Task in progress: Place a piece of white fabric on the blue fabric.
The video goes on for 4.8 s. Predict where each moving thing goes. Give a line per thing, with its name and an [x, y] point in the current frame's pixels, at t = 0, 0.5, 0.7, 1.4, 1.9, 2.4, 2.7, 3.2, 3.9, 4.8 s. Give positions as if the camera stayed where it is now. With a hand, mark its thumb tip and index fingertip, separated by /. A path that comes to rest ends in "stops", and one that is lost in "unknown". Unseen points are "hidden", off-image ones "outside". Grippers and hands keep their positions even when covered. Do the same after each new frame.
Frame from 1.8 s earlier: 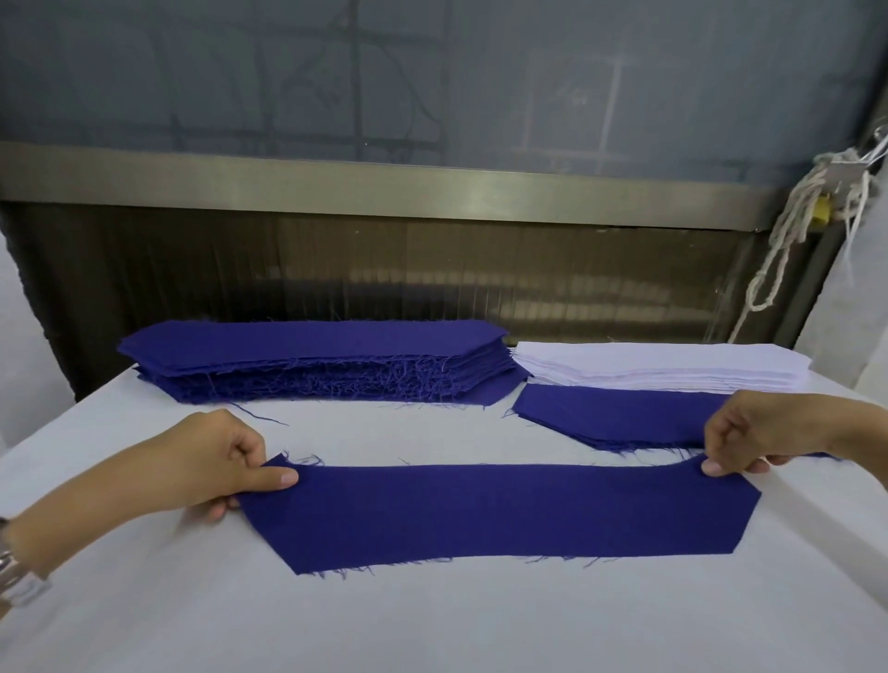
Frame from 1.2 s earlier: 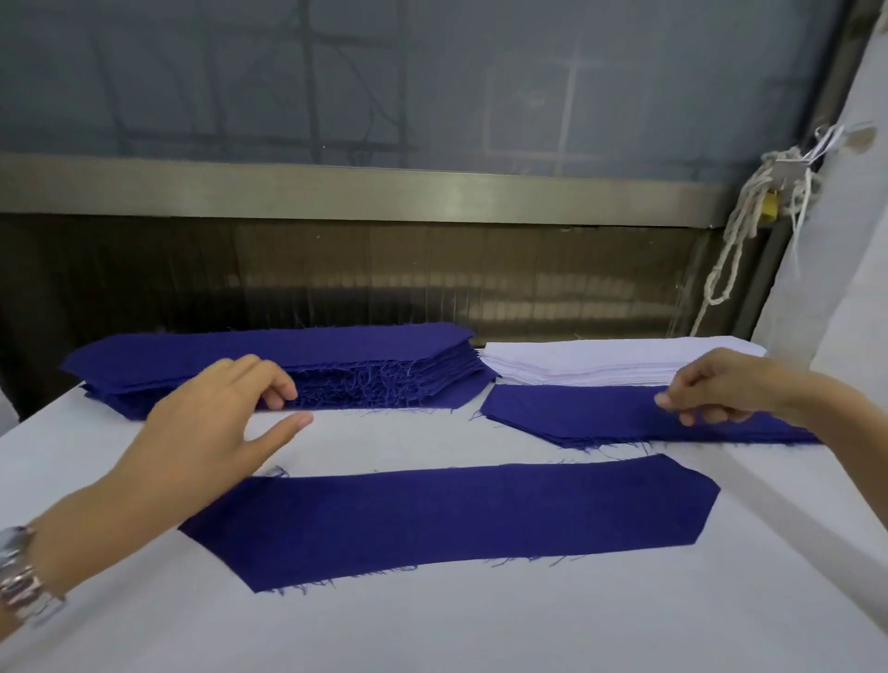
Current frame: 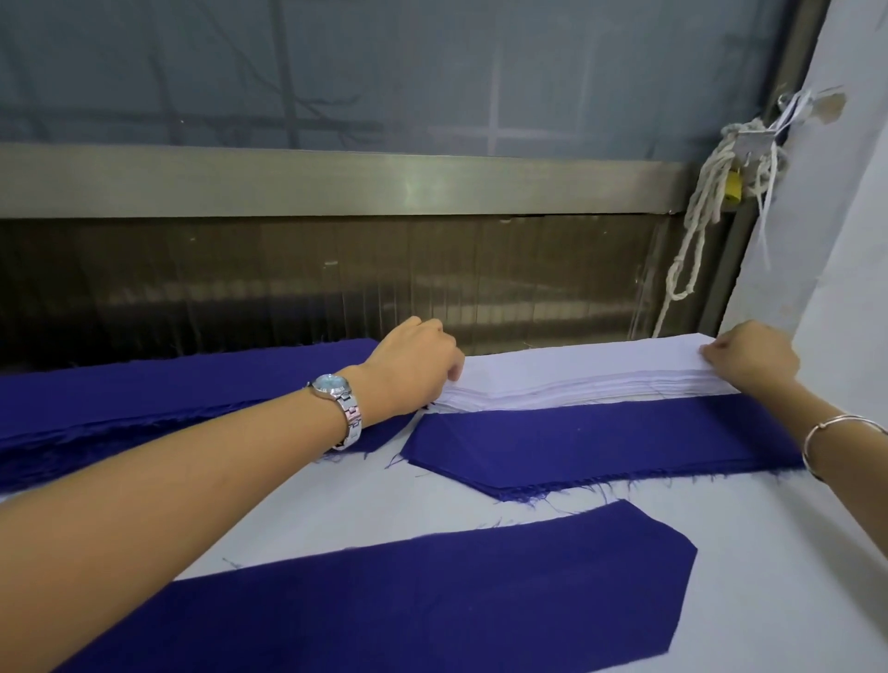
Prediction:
white fabric piece: [583, 364] [576, 362] [579, 361] [591, 358] [590, 326] [482, 374] [399, 490] [362, 610] [364, 608] [397, 600]
left hand: [446, 362]/[460, 366] [465, 362]/[455, 354] [464, 362]/[454, 350] [461, 365]/[459, 342] [437, 318]/[428, 327] [257, 351]/[267, 372] [86, 507]/[111, 518] outside [19, 651]/outside outside
right hand: [707, 347]/[722, 357] [694, 343]/[698, 348] [696, 335]/[703, 340] [730, 350]/[712, 335] [727, 321]/[732, 314] [676, 350]/[667, 374] [624, 443]/[629, 453] [607, 545]/[595, 540] [616, 550]/[626, 538] [631, 500]/[663, 521]

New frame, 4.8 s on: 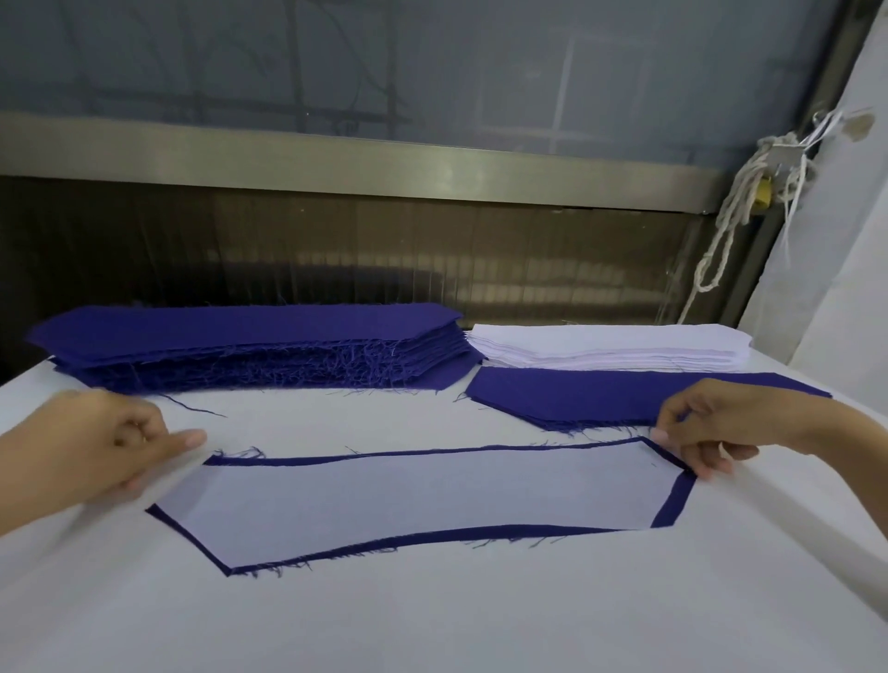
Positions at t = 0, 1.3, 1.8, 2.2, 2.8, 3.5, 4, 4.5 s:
white fabric piece: [608, 340] [610, 339] [616, 338] [618, 331] [577, 305] [440, 464] [432, 491] [430, 492]
left hand: [201, 438]/[131, 475] [513, 325]/[506, 329] [517, 335]/[503, 326] [518, 334]/[512, 319] [455, 268]/[442, 290] [223, 460]/[214, 479] [210, 497]/[163, 515] [223, 501]/[137, 500]
right hand: [650, 438]/[675, 455] [722, 331]/[736, 341] [732, 329]/[744, 306] [735, 333]/[739, 329] [734, 315]/[732, 320] [646, 437]/[657, 450] [640, 464]/[665, 465] [641, 464]/[652, 466]

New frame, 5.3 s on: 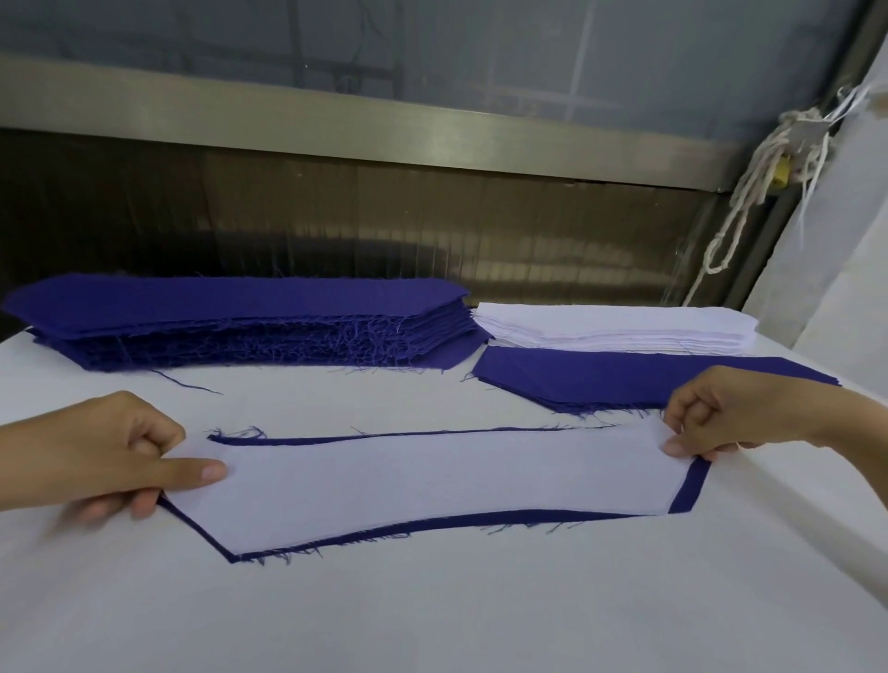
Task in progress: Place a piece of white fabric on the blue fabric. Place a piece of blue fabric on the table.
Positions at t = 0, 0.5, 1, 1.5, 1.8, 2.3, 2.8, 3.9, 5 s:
blue fabric piece: [243, 298] [243, 298] [243, 298] [243, 298] [243, 298] [243, 298] [243, 298] [243, 298] [269, 292]
left hand: [217, 481]/[127, 493] [204, 478]/[125, 489] [206, 477]/[122, 488] [202, 478]/[121, 493] [197, 476]/[116, 494] [186, 471]/[109, 493] [179, 477]/[106, 495] [183, 276]/[174, 283] [189, 289]/[192, 257]
right hand: [663, 449]/[671, 445] [661, 448]/[685, 446] [660, 438]/[665, 435] [660, 437]/[667, 436] [658, 439]/[656, 426] [662, 441]/[652, 421] [657, 436]/[651, 420] [527, 312]/[522, 320] [439, 258]/[438, 254]

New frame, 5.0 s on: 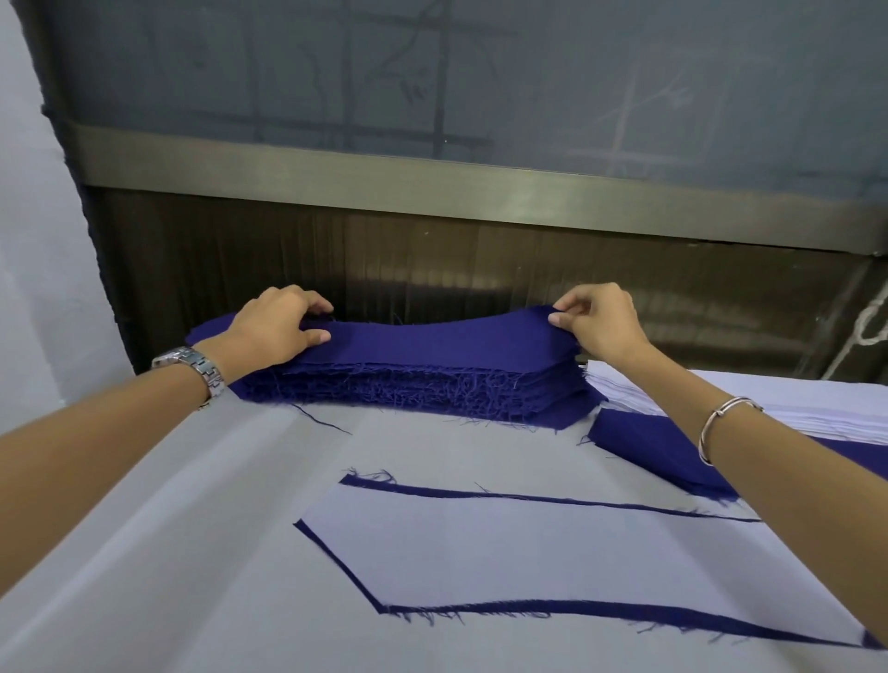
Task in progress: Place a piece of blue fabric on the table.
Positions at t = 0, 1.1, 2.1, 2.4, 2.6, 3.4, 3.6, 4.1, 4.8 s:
blue fabric piece: [402, 343] [553, 390] [582, 551] stops
left hand: [325, 332]/[329, 303] [319, 339]/[327, 334] [356, 503]/[291, 513] [360, 502]/[286, 509] [361, 496]/[282, 511] [354, 519]/[374, 454] [356, 515]/[378, 459] [358, 513]/[389, 468] [376, 501]/[372, 495]
right hand: [552, 314]/[553, 311] [790, 369]/[778, 372] [832, 526]/[823, 516] [840, 541]/[832, 533] [848, 546]/[830, 536] [834, 550]/[835, 543] [839, 546]/[817, 540] [878, 573]/[823, 535] [847, 549]/[794, 520]

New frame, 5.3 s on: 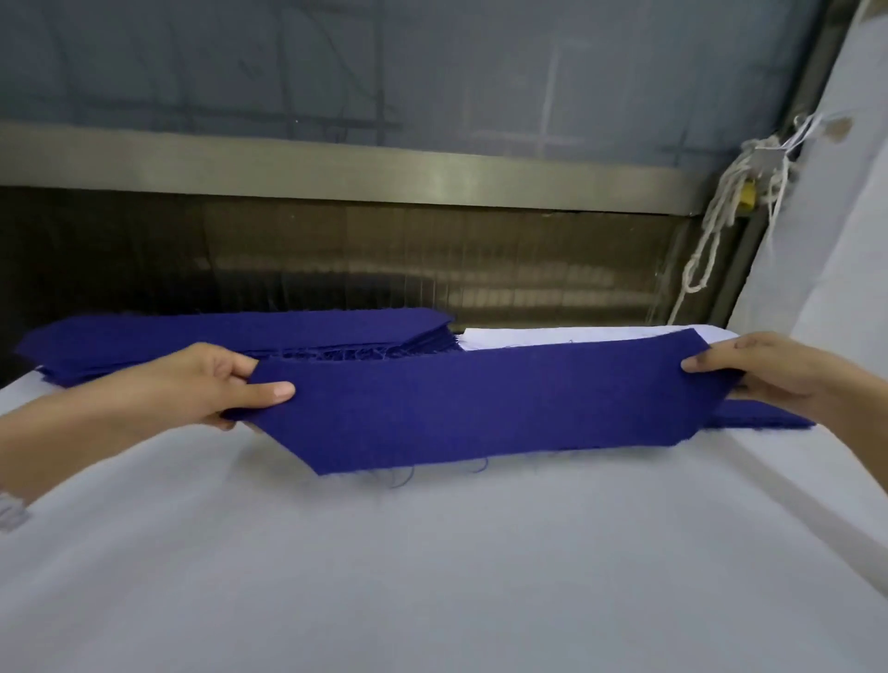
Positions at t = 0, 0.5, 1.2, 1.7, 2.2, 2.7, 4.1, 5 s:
blue fabric piece: [486, 402] [607, 367] [625, 396] [628, 395] [615, 395] stops
blue fabric piece: [239, 332] [239, 332] [239, 332] [239, 332] [239, 332] [239, 332] [293, 316] [429, 454]
left hand: [293, 389]/[289, 408] [466, 343]/[457, 360] [484, 369]/[467, 393] [484, 373]/[474, 391] [442, 353]/[431, 351] [265, 316]/[270, 313] [174, 307]/[164, 289] [201, 425]/[175, 461]
right hand: [681, 373]/[676, 375] [763, 349]/[784, 361] [787, 381]/[806, 398] [815, 399]/[826, 396] [744, 361]/[746, 343] [503, 316]/[491, 320] [437, 277]/[436, 275] [626, 412]/[638, 409]

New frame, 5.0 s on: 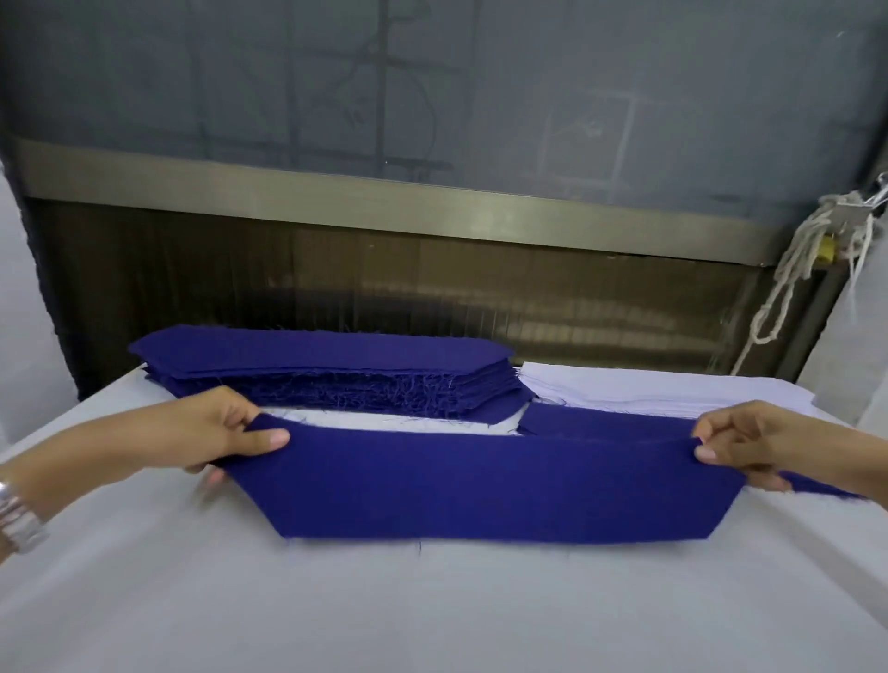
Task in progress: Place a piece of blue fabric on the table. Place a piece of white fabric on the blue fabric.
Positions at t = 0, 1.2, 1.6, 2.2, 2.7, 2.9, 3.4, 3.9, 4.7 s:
blue fabric piece: [486, 486] [541, 537] stops
left hand: [288, 435]/[260, 466] [336, 423]/[315, 430] [495, 370]/[486, 369] [550, 360]/[542, 364] [555, 365]/[538, 367] [555, 365]/[538, 368] [553, 367]/[540, 369] [551, 370]/[550, 347] [553, 365]/[555, 358]
right hand: [696, 464]/[707, 462] [721, 445]/[771, 475] [781, 379]/[773, 386] [788, 377]/[792, 391] [794, 379]/[787, 387] [788, 384]/[784, 382] [796, 382]/[800, 376] [805, 376]/[807, 378] [807, 391]/[820, 396]

